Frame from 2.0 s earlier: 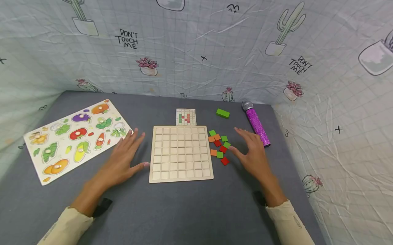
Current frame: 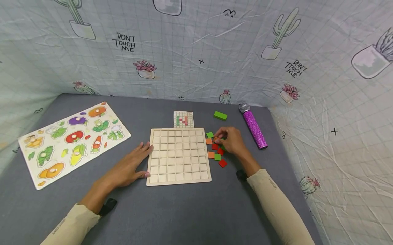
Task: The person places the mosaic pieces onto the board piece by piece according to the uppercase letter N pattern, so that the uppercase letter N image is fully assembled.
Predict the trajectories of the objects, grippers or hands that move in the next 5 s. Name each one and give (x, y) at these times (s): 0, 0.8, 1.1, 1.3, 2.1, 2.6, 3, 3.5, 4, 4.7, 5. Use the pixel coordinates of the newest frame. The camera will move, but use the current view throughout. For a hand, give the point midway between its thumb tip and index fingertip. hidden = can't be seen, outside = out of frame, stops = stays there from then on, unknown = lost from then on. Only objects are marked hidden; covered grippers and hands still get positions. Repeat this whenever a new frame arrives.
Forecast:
orange square tile: (216, 140) (194, 143) (189, 145) stops
orange square tile: (209, 142) hidden hidden hidden hidden hidden hidden (209, 141) (210, 141) (202, 142) (197, 145)
right hand: (213, 139) (195, 142) (189, 144) (187, 144) (185, 145) (196, 140) (205, 141) (206, 141) (207, 142) (202, 142) (197, 144)

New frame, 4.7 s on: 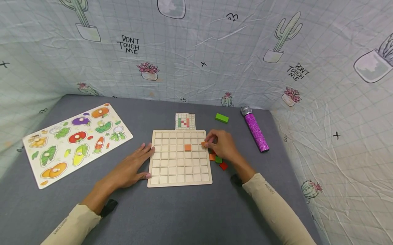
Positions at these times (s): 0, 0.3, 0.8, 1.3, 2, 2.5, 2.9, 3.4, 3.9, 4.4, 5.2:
orange square tile: (204, 144) (199, 147) (192, 152) (188, 154) stops
orange square tile: (212, 157) (212, 157) (212, 157) (212, 157) (212, 157) (212, 157) (212, 157) (212, 157) (213, 157) (213, 157) (198, 160)
right hand: (203, 144) (199, 146) (192, 151) (188, 154) (188, 154) (196, 149) (204, 150) (208, 156) (210, 157) (210, 157) (199, 159)

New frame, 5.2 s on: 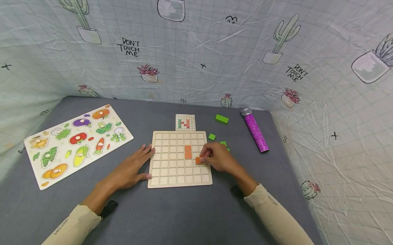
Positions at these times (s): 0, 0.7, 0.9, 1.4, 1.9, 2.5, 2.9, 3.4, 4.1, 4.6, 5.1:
orange square tile: (198, 161) (189, 162) stops
red square tile: hidden (219, 152) (219, 152) (219, 152) (219, 152) (219, 152) (218, 152) (218, 153) (212, 154) (202, 160) (191, 167)
right hand: (199, 160) (189, 162) (189, 162) (189, 162) (196, 158) (212, 153) (216, 152) (215, 154) (210, 153) (202, 159) (191, 166)

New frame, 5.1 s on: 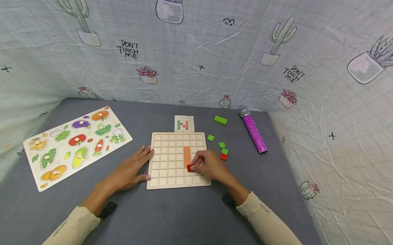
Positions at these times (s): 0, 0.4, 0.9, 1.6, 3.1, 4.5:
red square tile: (223, 168) (223, 168) (223, 168) (223, 168) (219, 169) (182, 164)
right hand: (190, 167) (188, 170) (188, 171) (210, 161) (221, 168) (183, 164)

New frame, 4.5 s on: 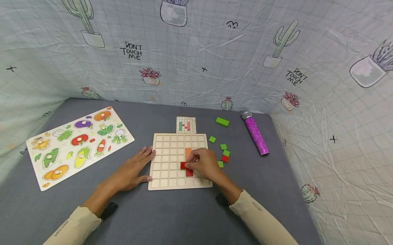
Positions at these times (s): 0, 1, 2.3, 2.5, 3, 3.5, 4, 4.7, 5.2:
red square tile: (225, 159) (225, 159) (225, 159) (225, 159) (220, 158) (218, 158) (217, 158) (216, 157) (204, 156)
right hand: (185, 165) (182, 165) (217, 158) (222, 158) (219, 157) (217, 159) (216, 159) (214, 157) (203, 156)

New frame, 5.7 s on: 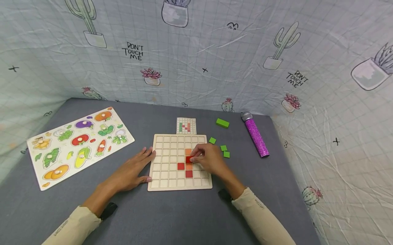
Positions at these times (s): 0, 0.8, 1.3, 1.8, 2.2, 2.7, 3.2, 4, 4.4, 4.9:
red square tile: (189, 159) (175, 159) stops
green square tile: (212, 140) (212, 140) (212, 140) (212, 140) (212, 140) (212, 140) (213, 141) (212, 142) (206, 142) (193, 144)
right hand: (189, 159) (175, 158) (173, 159) (176, 157) (188, 147) (204, 142) (210, 140) (210, 141) (205, 140) (192, 143)

